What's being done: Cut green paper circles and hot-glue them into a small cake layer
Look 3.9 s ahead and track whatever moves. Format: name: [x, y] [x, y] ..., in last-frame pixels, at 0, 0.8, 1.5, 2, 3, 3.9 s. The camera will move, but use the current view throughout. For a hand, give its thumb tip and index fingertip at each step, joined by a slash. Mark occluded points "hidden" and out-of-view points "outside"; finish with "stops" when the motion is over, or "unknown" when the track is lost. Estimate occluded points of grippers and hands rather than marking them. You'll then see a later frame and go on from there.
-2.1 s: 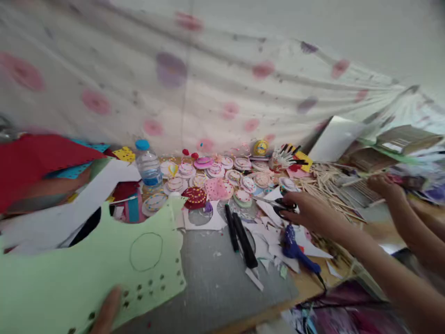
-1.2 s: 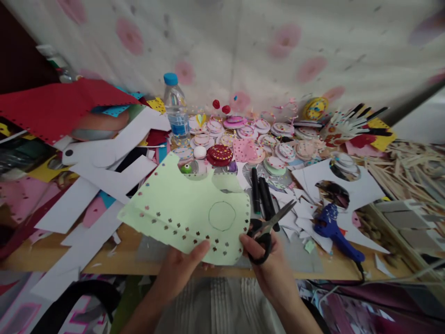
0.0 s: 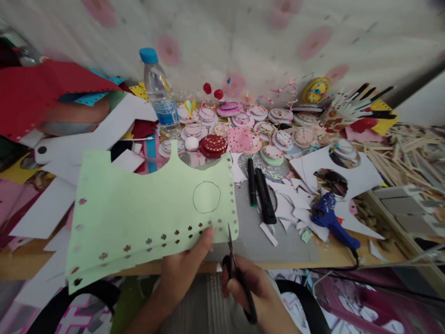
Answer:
light green paper sheet with punched edges: [153, 212] [173, 207] [183, 209] [188, 210] [199, 216] hidden
black-handled scissors: [235, 271] [235, 262] [237, 263] [245, 265] [250, 272] [250, 279]
left hand: [209, 230]/[208, 248] [212, 236]/[206, 262] [213, 242]/[203, 262] [211, 250]/[197, 269] [210, 262]/[206, 256] unknown
right hand: [230, 280]/[229, 288] [227, 269]/[236, 285] [232, 277]/[239, 288] [249, 285]/[245, 291] [259, 295]/[256, 295] [261, 305]/[261, 303]

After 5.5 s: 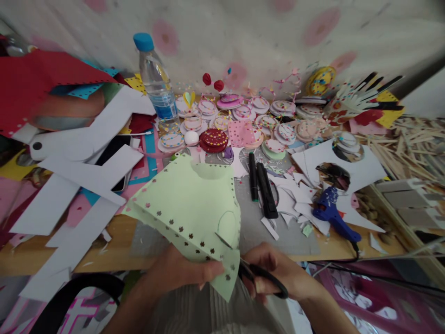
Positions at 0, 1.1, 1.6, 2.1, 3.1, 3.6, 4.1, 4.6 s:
light green paper sheet with punched edges: [193, 212] [190, 213] [187, 215] [190, 212] [184, 228] [185, 237] [211, 221] [209, 239]
black-handled scissors: [252, 271] [256, 270] [255, 268] [256, 268] [246, 269] [249, 267] [259, 265] [256, 267]
left hand: [219, 267]/[206, 273] [203, 236]/[199, 260] [203, 234]/[204, 263] [203, 232]/[201, 266] [210, 243]/[208, 245] [220, 263]/[215, 262] [148, 205]/[162, 192] [209, 223]/[201, 239]
right hand: [258, 289]/[252, 295] [250, 273]/[243, 286] [250, 270]/[242, 284] [250, 271]/[244, 284] [247, 266]/[236, 290] [248, 263]/[236, 285] [262, 276]/[255, 285] [258, 277]/[245, 285]

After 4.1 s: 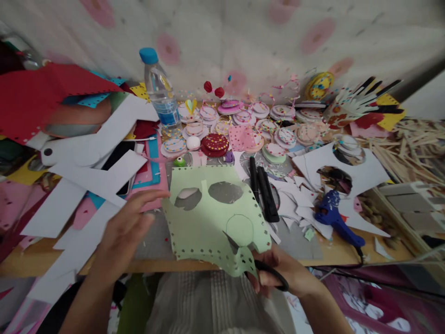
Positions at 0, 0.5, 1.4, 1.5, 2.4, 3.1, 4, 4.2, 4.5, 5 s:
light green paper sheet with punched edges: [212, 225] [210, 242] [215, 242] [217, 242] [218, 235] [210, 239] [213, 237] stops
black-handled scissors: [261, 269] [257, 271] [256, 269] [256, 269] [252, 260] [251, 267] stops
left hand: [152, 208]/[165, 196] [210, 226]/[203, 242] [211, 229]/[206, 247] [212, 230]/[207, 248] [220, 241]/[220, 257] [193, 212]/[192, 197] [211, 224]/[201, 243] [210, 222]/[201, 241] [209, 221]/[201, 239] [211, 225]/[203, 246]
right hand: [263, 279]/[257, 290] [259, 280]/[247, 290] [252, 270]/[246, 284] [251, 269]/[246, 284] [249, 269]/[241, 283] [247, 274]/[241, 287] [248, 276]/[243, 289] [250, 280]/[242, 291] [247, 279]/[239, 291] [246, 271]/[239, 286]

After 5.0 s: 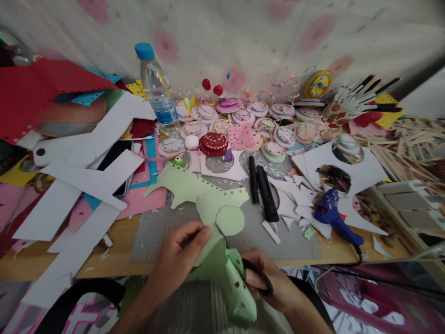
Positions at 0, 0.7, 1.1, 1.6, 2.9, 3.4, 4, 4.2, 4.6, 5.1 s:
light green paper sheet with punched edges: [214, 239] [216, 239] [217, 239] [213, 239] [156, 245] [190, 238] [192, 206] [189, 206] [194, 203] [188, 202]
black-handled scissors: [249, 269] [246, 268] [247, 269] [243, 264] [287, 274] [237, 197] [229, 179] [221, 184] [232, 181] [216, 200]
left hand: [211, 226]/[203, 247] [213, 230]/[206, 252] [214, 233]/[210, 252] [205, 231]/[204, 249] [62, 238]/[94, 219] [200, 206]/[194, 188] [193, 184]/[191, 184] [191, 178]/[192, 187] [187, 178]/[184, 186] [182, 176]/[177, 187]
right hand: [246, 273]/[240, 288] [246, 275]/[236, 291] [246, 273]/[232, 288] [244, 274]/[237, 293] [280, 280]/[266, 277] [217, 210]/[223, 201] [211, 184]/[211, 180] [206, 190]/[210, 189] [215, 187]/[217, 180] [223, 209]/[229, 207]

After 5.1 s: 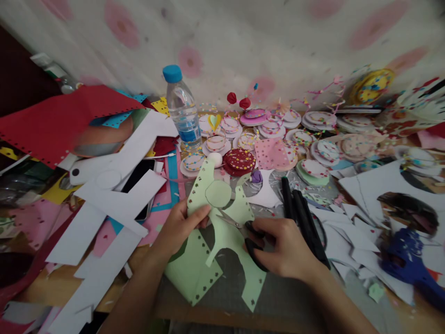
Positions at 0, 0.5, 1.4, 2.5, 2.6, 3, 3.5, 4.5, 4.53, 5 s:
light green paper sheet with punched edges: [217, 239] [217, 240] [220, 244] [220, 246] [219, 246] [218, 255] stops
black-handled scissors: [247, 234] [250, 235] [248, 236] [249, 238] [250, 240] [247, 247] [249, 250] [246, 240] [246, 240] [247, 244]
left hand: [209, 206]/[203, 218] [213, 213]/[207, 221] [222, 224]/[216, 226] [222, 224]/[218, 229] [224, 225]/[219, 233] [222, 233]/[206, 251] [224, 236]/[205, 250] [224, 235]/[215, 239] [225, 234]/[214, 238] [225, 231]/[213, 242]
right hand: [257, 247]/[266, 248] [255, 248]/[267, 250] [256, 249]/[261, 248] [246, 250]/[258, 249] [242, 251]/[258, 252] [245, 258]/[249, 275] [241, 262]/[256, 268] [246, 254]/[249, 247] [246, 253]/[249, 247] [238, 257]/[256, 261]

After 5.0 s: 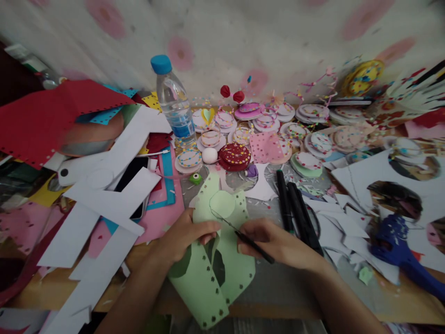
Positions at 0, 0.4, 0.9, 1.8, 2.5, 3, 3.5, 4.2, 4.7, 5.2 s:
left hand: [221, 225]/[209, 237] [220, 231]/[204, 241] [220, 235]/[211, 232] [225, 238]/[215, 243] [226, 239]/[213, 245] [209, 216]/[209, 230] [215, 216]/[212, 242] [217, 216]/[215, 244] [220, 216]/[217, 246] [222, 218]/[223, 242]
right hand: [235, 250]/[252, 253] [233, 258]/[253, 256] [238, 259]/[256, 250] [241, 254]/[254, 248] [239, 255]/[256, 249] [239, 260]/[254, 254] [240, 251]/[248, 253] [243, 254]/[243, 256] [245, 248]/[246, 254] [246, 248]/[246, 254]

